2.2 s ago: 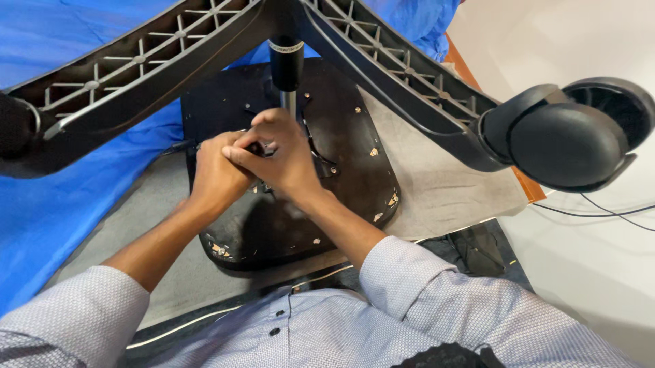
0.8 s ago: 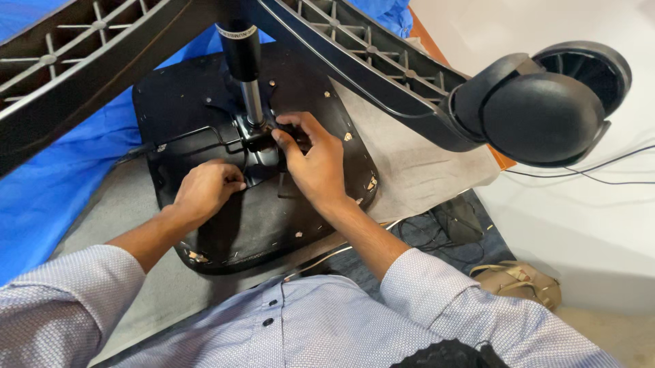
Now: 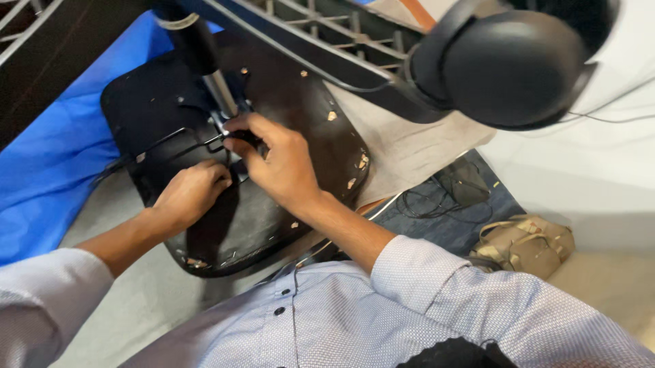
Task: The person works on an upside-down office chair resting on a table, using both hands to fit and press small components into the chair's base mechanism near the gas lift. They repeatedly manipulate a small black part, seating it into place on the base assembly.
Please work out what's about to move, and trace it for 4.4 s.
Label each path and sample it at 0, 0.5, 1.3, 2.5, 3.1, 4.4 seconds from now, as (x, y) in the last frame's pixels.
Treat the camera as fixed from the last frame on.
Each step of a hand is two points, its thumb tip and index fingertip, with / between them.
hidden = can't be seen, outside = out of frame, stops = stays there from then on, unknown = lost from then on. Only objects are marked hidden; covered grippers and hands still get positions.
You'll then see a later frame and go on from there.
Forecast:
black-handled screwdriver: (244, 141) (245, 146) (252, 143) (246, 144) (243, 136) (294, 95)
left hand: (227, 185)/(226, 182) (227, 189)/(223, 185) (224, 191)/(221, 186) (221, 190)/(222, 184) (209, 188)/(214, 179) (267, 125)/(266, 111)
right hand: (229, 142)/(229, 123) (229, 149)/(227, 130) (237, 142)/(237, 126) (240, 153)/(238, 130) (231, 146)/(229, 121) (284, 98)/(284, 74)

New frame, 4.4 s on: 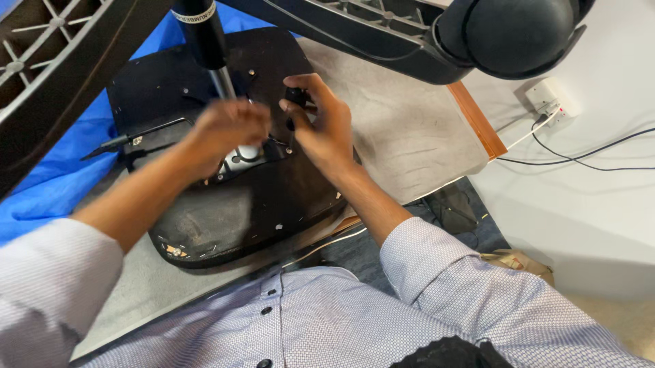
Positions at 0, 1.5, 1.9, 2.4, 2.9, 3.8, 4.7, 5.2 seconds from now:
black-handled screwdriver: (295, 102) (281, 117) (282, 107) (289, 113) (341, 93) (326, 101) (334, 102) (329, 106)
left hand: (267, 126)/(269, 113) (286, 133)/(283, 92) (282, 125)/(280, 78) (289, 123)/(288, 86) (332, 99)/(330, 75) (314, 108)/(300, 95) (329, 110)/(327, 86) (323, 111)/(319, 93)
right hand: (285, 104)/(288, 83) (275, 117)/(279, 106) (283, 113)/(283, 100) (288, 118)/(296, 105) (342, 94)/(347, 83) (332, 104)/(340, 86) (339, 98)/(344, 86) (334, 104)/(335, 92)

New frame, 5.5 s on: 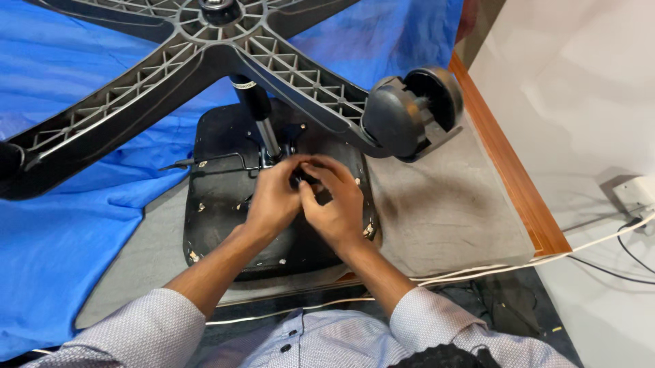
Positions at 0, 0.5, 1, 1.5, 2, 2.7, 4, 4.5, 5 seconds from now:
black-handled screwdriver: (303, 177) (300, 171) (296, 163) (298, 165) (306, 156) (299, 161) (310, 165) stops
left hand: (306, 185)/(310, 161) (307, 181)/(302, 147) (312, 173)/(308, 152) (317, 181)/(303, 160) (317, 169)/(312, 130) (305, 174)/(306, 161) (305, 172)/(310, 153) (314, 168)/(313, 152) (313, 169)/(312, 144)
right hand: (304, 183)/(307, 167) (304, 178)/(309, 164) (322, 136)/(351, 90) (318, 139)/(324, 131) (303, 153)/(305, 137) (296, 163)/(297, 153) (300, 163)/(310, 152) (298, 166)/(304, 158) (299, 165)/(301, 151)

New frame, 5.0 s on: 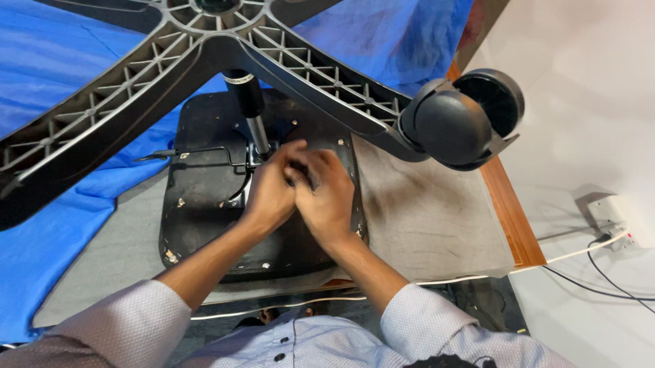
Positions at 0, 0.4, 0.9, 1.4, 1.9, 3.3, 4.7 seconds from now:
left hand: (304, 172)/(304, 145) (301, 167)/(299, 153) (303, 173)/(302, 148) (308, 175)/(302, 138) (305, 183)/(306, 160) (300, 173)/(303, 144) (302, 170)/(289, 156)
right hand: (290, 169)/(293, 154) (288, 168)/(295, 154) (296, 163)/(297, 143) (293, 172)/(296, 155) (294, 178)/(303, 166) (282, 164)/(284, 151) (292, 164)/(294, 152)

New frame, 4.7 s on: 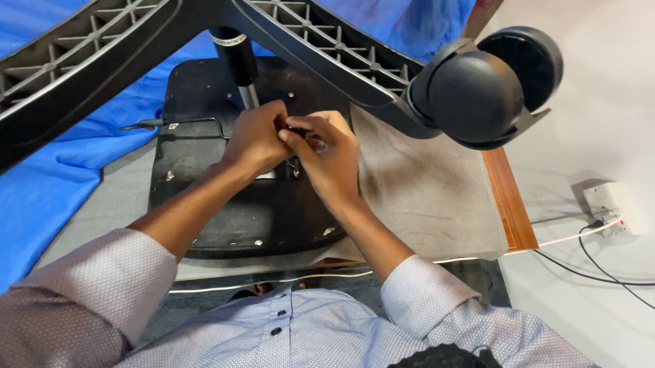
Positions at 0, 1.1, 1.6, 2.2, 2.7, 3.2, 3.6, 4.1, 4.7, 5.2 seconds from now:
black-handled screwdriver: (295, 133) (297, 133) (300, 127) (291, 133) (291, 135) (294, 142) (295, 137) (294, 142) (300, 126) (237, 137)
left hand: (298, 144)/(285, 128) (296, 149)/(311, 106) (291, 144)/(310, 105) (294, 148)/(305, 106) (291, 151)/(288, 96) (295, 153)/(291, 107) (292, 152)/(291, 107) (290, 140)/(291, 114) (304, 137)/(308, 97) (255, 148)/(238, 121)
right hand: (287, 136)/(290, 123) (293, 128)/(296, 112) (294, 128)/(297, 107) (280, 139)/(292, 121) (284, 145)/(288, 120) (283, 139)/(290, 128) (292, 136)/(293, 123) (281, 139)/(283, 128) (296, 124)/(301, 99) (293, 177)/(303, 168)

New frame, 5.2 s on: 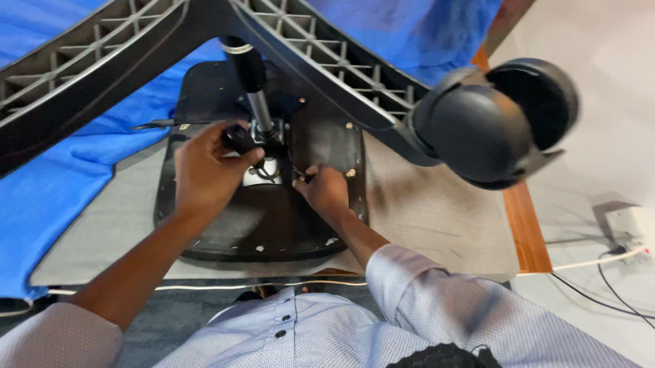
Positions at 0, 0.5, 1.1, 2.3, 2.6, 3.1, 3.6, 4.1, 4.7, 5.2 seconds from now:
black-handled screwdriver: (243, 143) (242, 159) (282, 170) (394, 193) (394, 193) (390, 192) (385, 203) (380, 209) (387, 209) (388, 213)
small metal screw: (304, 178) (299, 182) hidden (297, 211) stops
left hand: (260, 154)/(245, 127) (257, 173)/(245, 147) (290, 188)/(287, 157) (350, 237)/(349, 220) (357, 236)/(356, 225) (353, 233)/(357, 214) (361, 225)/(376, 188) (377, 228)/(396, 185) (384, 226)/(405, 181) (385, 227)/(405, 173)
right hand: (298, 183)/(309, 174) (301, 185)/(299, 181) (282, 205)/(293, 154) (382, 195)/(407, 167) (382, 197)/(406, 169) (377, 197)/(404, 169) (378, 206)/(399, 191) (384, 208)/(395, 199) (384, 213)/(392, 195) (382, 215)/(396, 201)

